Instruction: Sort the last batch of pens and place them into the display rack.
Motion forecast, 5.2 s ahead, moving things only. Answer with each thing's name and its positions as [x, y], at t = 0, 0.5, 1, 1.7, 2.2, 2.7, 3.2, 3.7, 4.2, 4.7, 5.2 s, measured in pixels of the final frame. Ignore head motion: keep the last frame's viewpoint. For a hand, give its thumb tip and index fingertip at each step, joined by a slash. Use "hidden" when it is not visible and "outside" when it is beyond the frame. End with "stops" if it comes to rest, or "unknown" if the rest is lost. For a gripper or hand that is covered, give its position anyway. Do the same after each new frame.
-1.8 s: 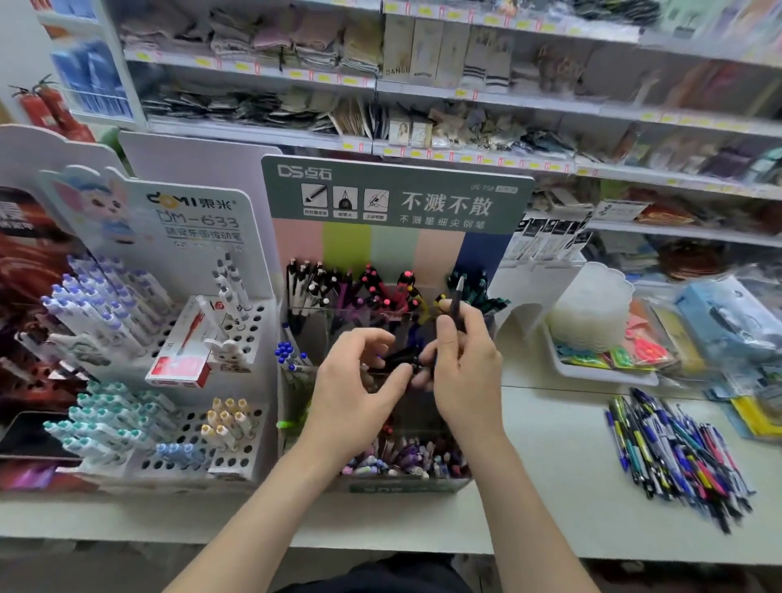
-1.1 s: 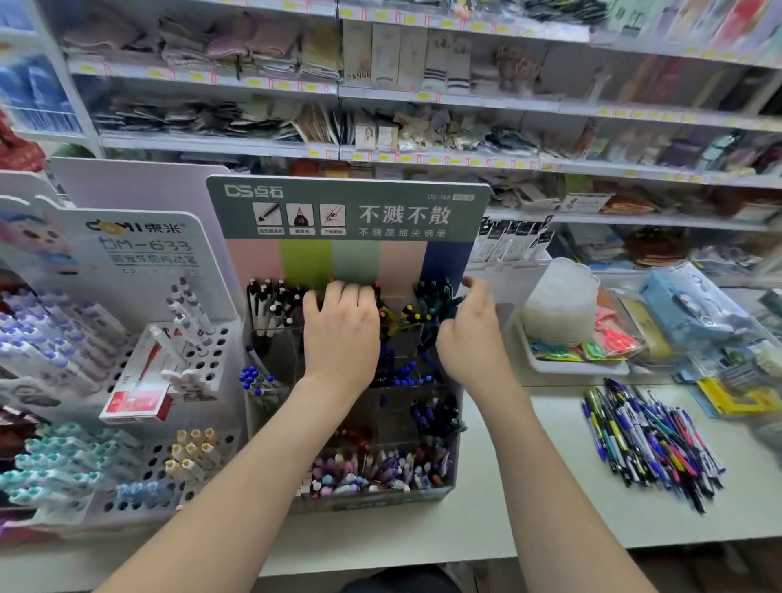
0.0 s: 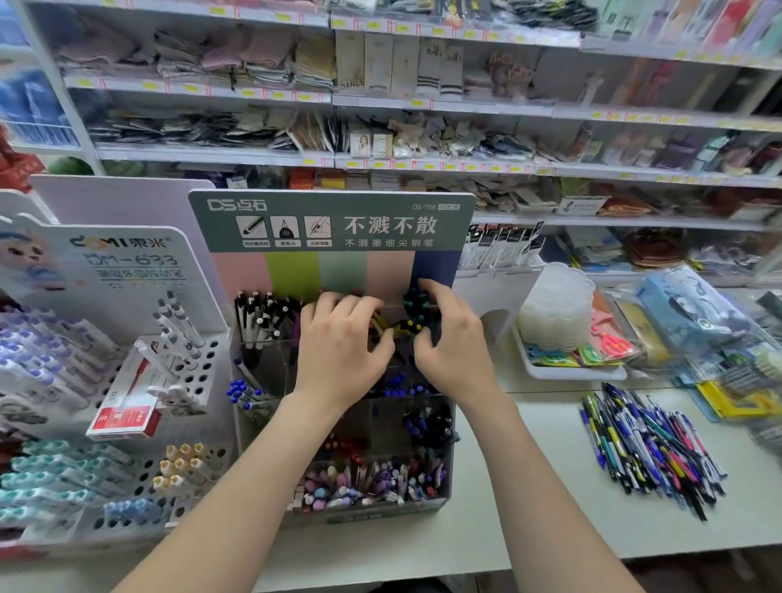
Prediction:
bunch of assorted pens: [605, 440] [605, 440] [605, 440] [599, 420] [570, 425] [567, 423] [541, 432] [541, 430] [588, 394] [563, 417] [579, 427]
lime green pen: hidden hidden hidden hidden hidden hidden [527, 420] [538, 424] [597, 393] [571, 419] [584, 420]
left hand: [384, 329]/[375, 311] [485, 416]/[491, 417] [593, 453]/[592, 450] [578, 428]/[569, 424] [542, 437]/[531, 429] [556, 430]/[565, 422] [518, 413]/[498, 398] [528, 388]/[536, 393] [547, 399]/[545, 388] [557, 441]/[553, 423] [609, 425]/[609, 436]
right hand: [429, 333]/[423, 284] [504, 413]/[488, 397] [634, 460]/[630, 455] [603, 448]/[609, 426] [569, 449]/[589, 419] [555, 440]/[594, 422] [559, 454]/[556, 446] [560, 454]/[554, 433] [575, 390]/[586, 400] [558, 427]/[568, 424] [591, 462]/[597, 391]

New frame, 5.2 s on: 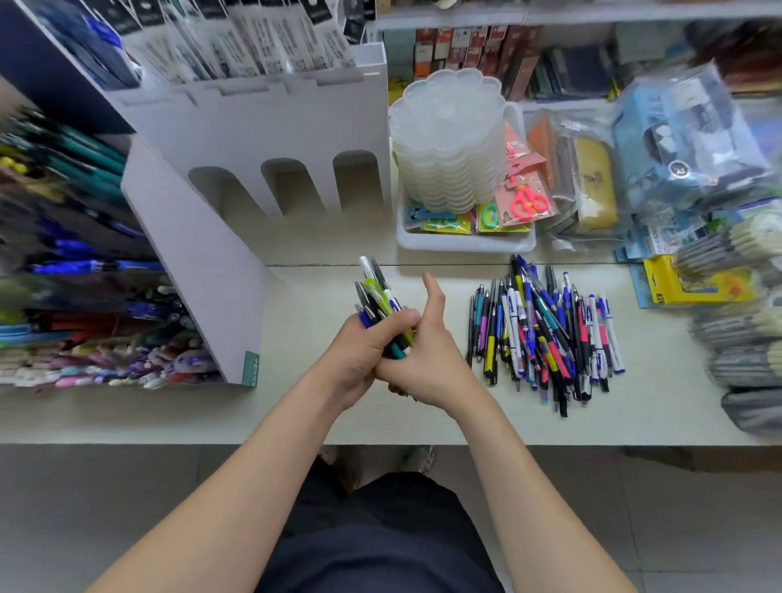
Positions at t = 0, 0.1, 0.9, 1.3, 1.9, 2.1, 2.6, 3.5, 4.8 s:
bunch of assorted pens: [384, 315] [386, 330] [255, 307] [80, 365] outside outside outside outside outside
white pens with blue clips: hidden hidden hidden [107, 337] [15, 291] [12, 257] outside outside outside
lime green pen: [386, 308] [388, 322] [245, 303] [52, 363] outside outside outside outside outside
left hand: [417, 316]/[415, 329] [409, 319]/[411, 335] [284, 294]/[290, 296] [120, 371]/[137, 361] [6, 421]/[29, 398] outside/[17, 390] outside outside outside
right hand: [376, 359]/[426, 270] [378, 372]/[416, 276] [310, 339]/[264, 329] [104, 314]/[95, 334] outside/[13, 328] [29, 211]/[16, 233] outside outside outside

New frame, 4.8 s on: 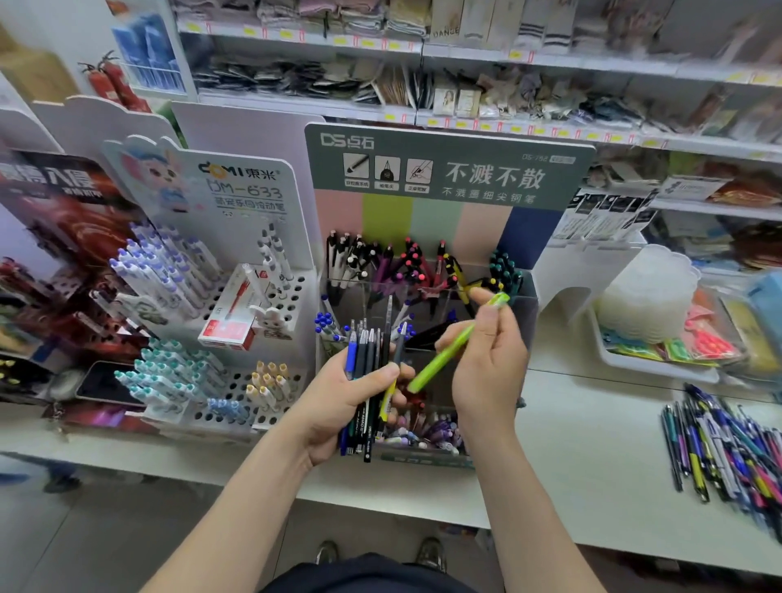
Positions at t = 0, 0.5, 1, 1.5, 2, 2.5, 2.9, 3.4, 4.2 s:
bunch of assorted pens: [369, 389] [294, 389] [292, 407] [345, 406] [370, 415] [377, 401] [373, 410] [365, 372] [363, 362]
lime green pen: [455, 345] [356, 382] [331, 392] hidden hidden hidden hidden hidden hidden
black pens with silver tips: hidden hidden hidden [442, 313] [416, 346] [445, 346] [503, 325] [456, 325] [436, 324]
left hand: [397, 370]/[402, 369] [318, 364]/[321, 376] [319, 392]/[299, 334] [376, 402]/[364, 323] [407, 430]/[416, 332] [407, 413]/[423, 328] [404, 420]/[411, 334] [390, 362]/[360, 295] [390, 345]/[373, 302]
right hand: [492, 304]/[467, 292] [364, 389]/[353, 369] [346, 354]/[339, 342] [473, 283]/[451, 274] [403, 349]/[380, 369] [432, 316]/[411, 327] [520, 279]/[490, 289] [449, 336]/[460, 331] [443, 325]/[438, 302]

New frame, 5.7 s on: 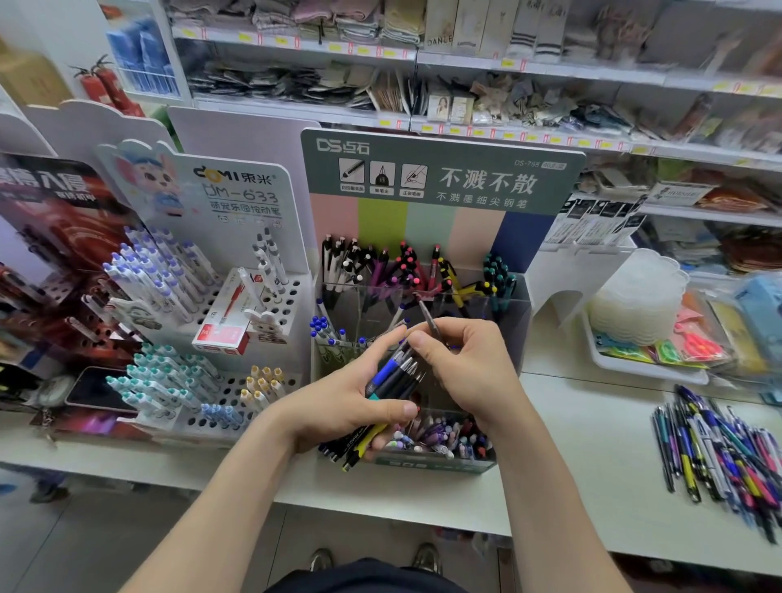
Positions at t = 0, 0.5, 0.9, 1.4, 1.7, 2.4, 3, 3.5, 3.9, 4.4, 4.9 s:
bunch of assorted pens: [376, 399] [384, 393] [375, 403] [364, 370] [361, 368] [374, 356] [404, 382] [405, 385] [406, 385] [405, 395] [400, 356]
black pens with silver tips: [431, 325] [426, 327] [461, 322] [437, 324] [420, 336] hidden hidden hidden hidden hidden hidden
yellow pens with dark grips: hidden hidden hidden hidden hidden hidden [429, 378] [436, 369] [493, 342] [473, 332] [529, 333]
left hand: [414, 411]/[414, 321] [417, 403]/[414, 320] [410, 409]/[408, 330] [386, 360]/[376, 321] [384, 354]/[376, 320] [403, 354]/[390, 312] [420, 369]/[440, 335] [426, 362]/[438, 346] [426, 382]/[437, 355] [434, 400]/[442, 340] [414, 358]/[424, 334]
right hand: [417, 333]/[408, 338] [413, 326]/[402, 334] [498, 288]/[474, 295] [441, 345]/[446, 340] [452, 341]/[440, 335] [424, 318]/[419, 307] [426, 343]/[432, 337] [432, 334]/[450, 310] [501, 314]/[486, 314] [436, 335]/[429, 341] [498, 340]/[516, 331]

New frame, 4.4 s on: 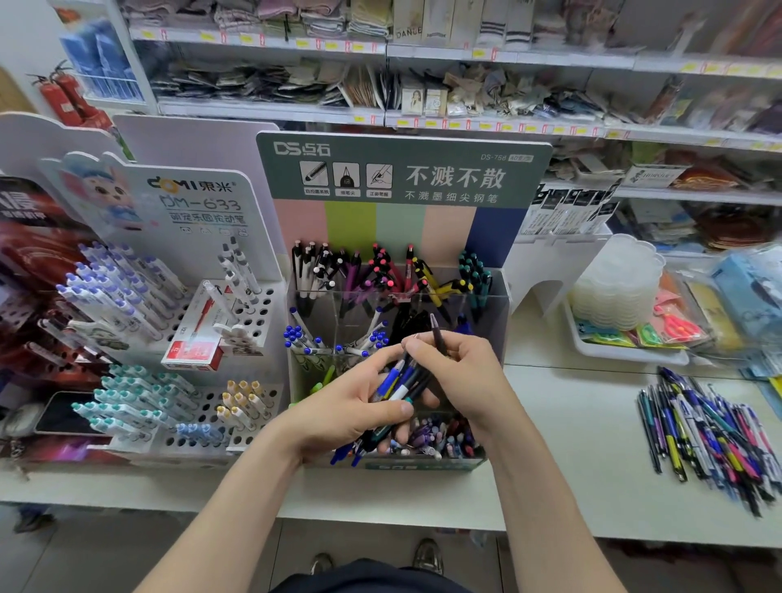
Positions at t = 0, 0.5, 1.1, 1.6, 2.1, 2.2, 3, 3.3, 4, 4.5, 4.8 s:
bunch of assorted pens: [384, 403] [378, 362] [386, 351] [380, 346] [387, 347] [389, 355] [416, 379] [399, 354] [398, 346] stops
yellow pens with dark grips: [437, 342] [498, 336] [462, 269] [435, 276] stops
blue pens: hidden [370, 353] [377, 344] [372, 340] [378, 341] [383, 346] [511, 337] [485, 337] [447, 337] [438, 332] hidden
teal pen with black grip: hidden hidden hidden hidden hidden hidden [424, 378] [405, 356] [404, 345] [402, 343] [397, 358]
white pen with black grip: hidden hidden hidden hidden [392, 330] [398, 338] [412, 379] [394, 357] [395, 347] [394, 345] [390, 342]
left hand: [413, 406]/[419, 344] [392, 364]/[401, 338] [403, 337]/[403, 308] [400, 332]/[400, 307] [407, 338]/[404, 303] [416, 350]/[411, 307] [412, 384]/[431, 376] [399, 366]/[407, 345] [400, 355]/[400, 324] stops
right hand: [412, 339]/[405, 345] [477, 339]/[494, 329] [473, 273]/[472, 264] [473, 257]/[466, 252] [417, 268]/[416, 273] [402, 305]/[410, 322] [537, 289]/[512, 289] [487, 348]/[487, 338] [468, 341]/[448, 319] [432, 328]/[429, 315] [445, 318]/[437, 311]

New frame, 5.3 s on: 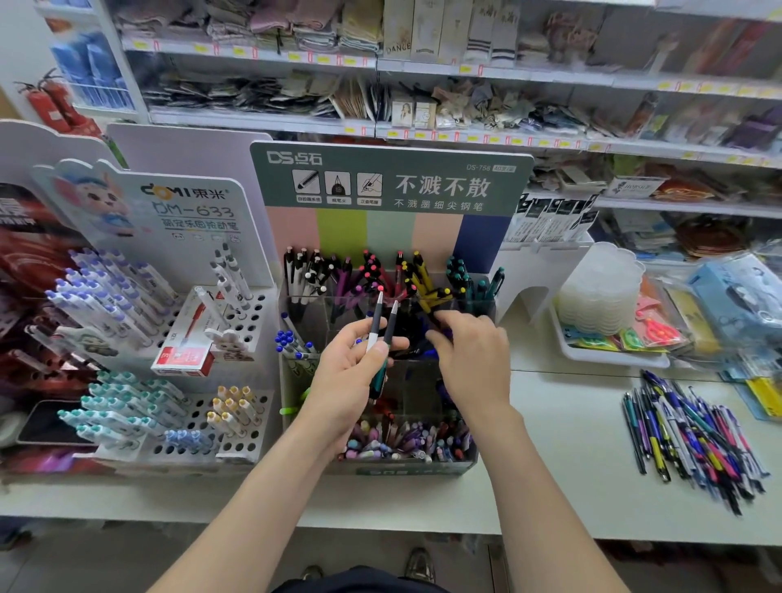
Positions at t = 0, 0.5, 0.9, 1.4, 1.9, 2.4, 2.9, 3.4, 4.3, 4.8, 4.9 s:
teal pen with black grip: [384, 355] [432, 338] [550, 285] [474, 278] [474, 278] [474, 278] hidden hidden hidden hidden hidden
white pen with black grip: [373, 336] [401, 331] [422, 333] [442, 330] [436, 329] [456, 289] [436, 291] [375, 270] [288, 265] stops
left hand: [379, 340]/[383, 320] [415, 334]/[412, 312] [423, 341]/[431, 322] [438, 336]/[448, 320] [437, 330]/[443, 316] [454, 297]/[466, 271] [434, 297]/[442, 283] [315, 310]/[303, 288] [296, 276]/[281, 255] [280, 262]/[273, 227] [270, 250]/[270, 236]
right hand: [432, 326]/[434, 315] [441, 356]/[448, 344] [573, 296]/[565, 284] [483, 275]/[481, 255] [491, 307]/[481, 264] [479, 282]/[479, 254] [465, 302]/[460, 281] [393, 265]/[387, 264] [350, 249]/[330, 228] [297, 290]/[324, 274] [305, 278]/[321, 266]

